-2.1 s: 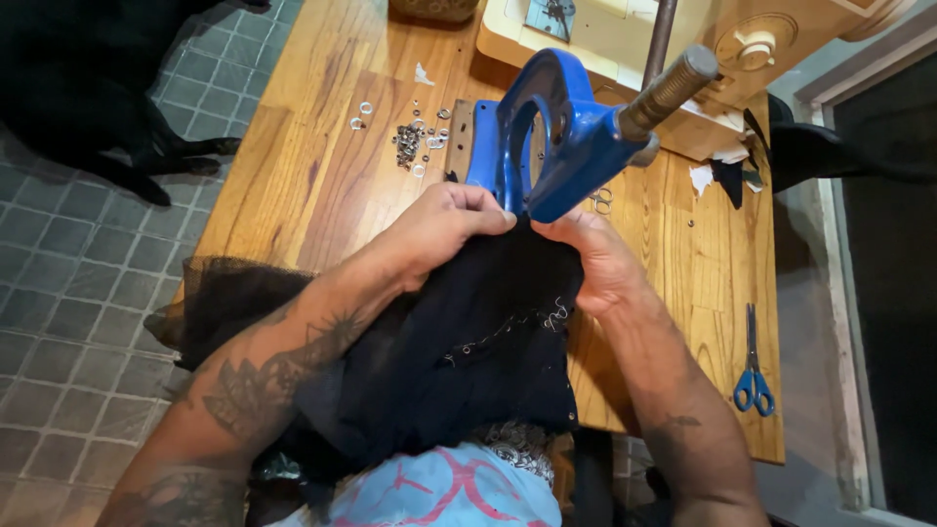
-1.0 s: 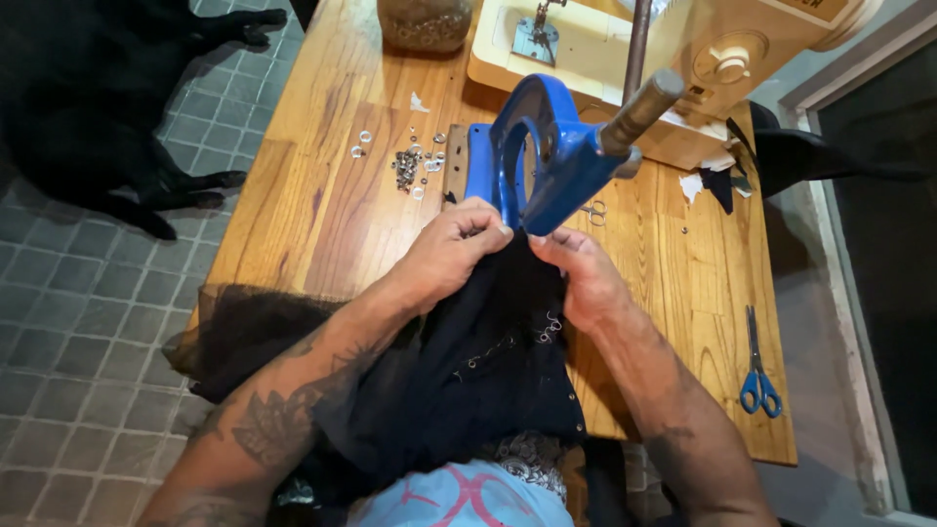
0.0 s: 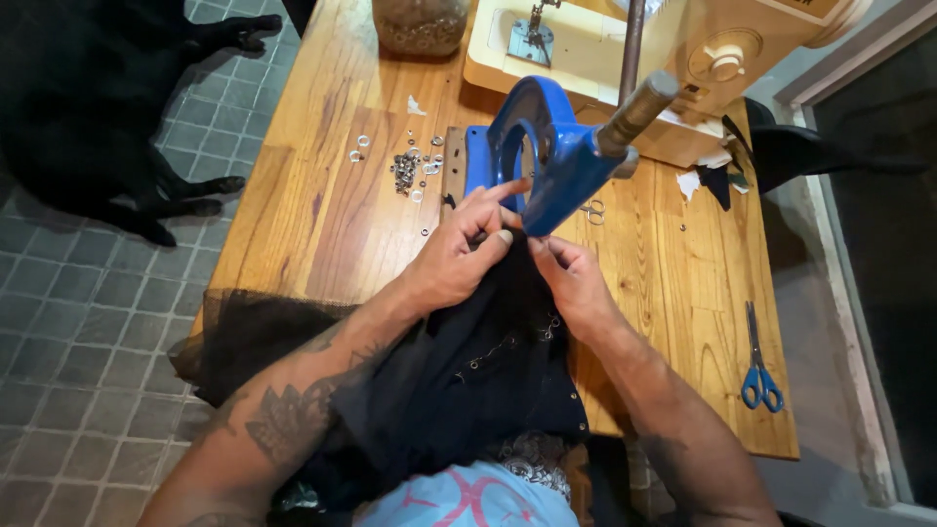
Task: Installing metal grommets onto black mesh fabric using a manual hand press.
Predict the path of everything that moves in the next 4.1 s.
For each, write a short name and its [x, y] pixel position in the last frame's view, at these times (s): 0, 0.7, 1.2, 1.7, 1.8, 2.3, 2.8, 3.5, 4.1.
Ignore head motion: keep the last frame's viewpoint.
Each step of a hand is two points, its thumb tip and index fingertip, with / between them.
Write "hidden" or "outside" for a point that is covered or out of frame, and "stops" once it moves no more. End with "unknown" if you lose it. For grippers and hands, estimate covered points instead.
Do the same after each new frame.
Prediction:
small silver scissors: [590, 209] hidden hidden [593, 221] [602, 228] [574, 277] [549, 283] [550, 270] [558, 256]
right hand: [528, 240]/[528, 268] [569, 207]/[578, 198] [564, 192]/[572, 194] [574, 189]/[575, 191] [579, 200]/[584, 194] [580, 272]/[565, 244] [547, 310]/[534, 268] [562, 280]/[541, 269] [567, 243]/[541, 247]

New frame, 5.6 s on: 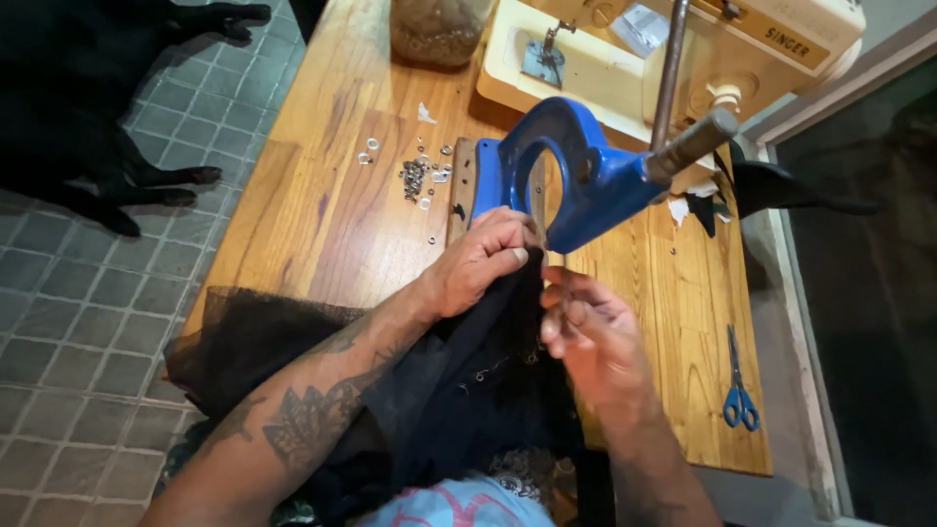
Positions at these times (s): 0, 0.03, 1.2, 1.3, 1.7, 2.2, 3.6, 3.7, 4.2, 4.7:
black mesh fabric garment: [447, 386] [445, 387] [443, 399] [442, 403] [446, 410] [459, 401] [475, 373] [477, 375] [468, 370] [455, 369]
hand press lever with blue grip: [671, 66] [671, 66] [732, 45] [736, 44] [835, 175] outside outside outside outside [683, 19]
left hand: [530, 254]/[514, 266] [533, 255]/[515, 267] [530, 258]/[506, 272] [530, 260]/[507, 275] [531, 263]/[510, 275] [522, 261]/[514, 270] [539, 282]/[530, 254] [540, 283]/[531, 255] [542, 281]/[532, 250] [542, 281]/[535, 243]

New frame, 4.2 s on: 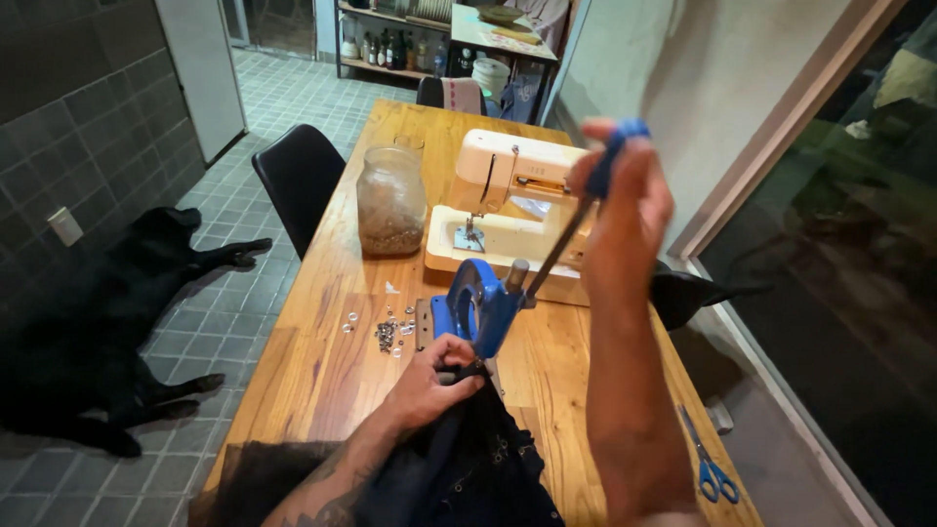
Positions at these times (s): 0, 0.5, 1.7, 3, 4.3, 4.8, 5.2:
black mesh fabric garment: [439, 471] [428, 472] [438, 475] [443, 479] [453, 493] stops
hand press lever with blue grip: [575, 222] [515, 204] stops
left hand: [483, 382]/[472, 361] [483, 382]/[474, 355] [452, 400]/[447, 388] [424, 419]/[430, 414] [471, 390]/[476, 378] [492, 412]/[493, 408] [484, 411]/[477, 403]
right hand: [644, 161]/[599, 141] [522, 226]/[519, 220] [497, 373]/[500, 358] [537, 384]/[531, 379] [504, 397]/[502, 390] [508, 404]/[505, 396] [505, 406]/[498, 391]

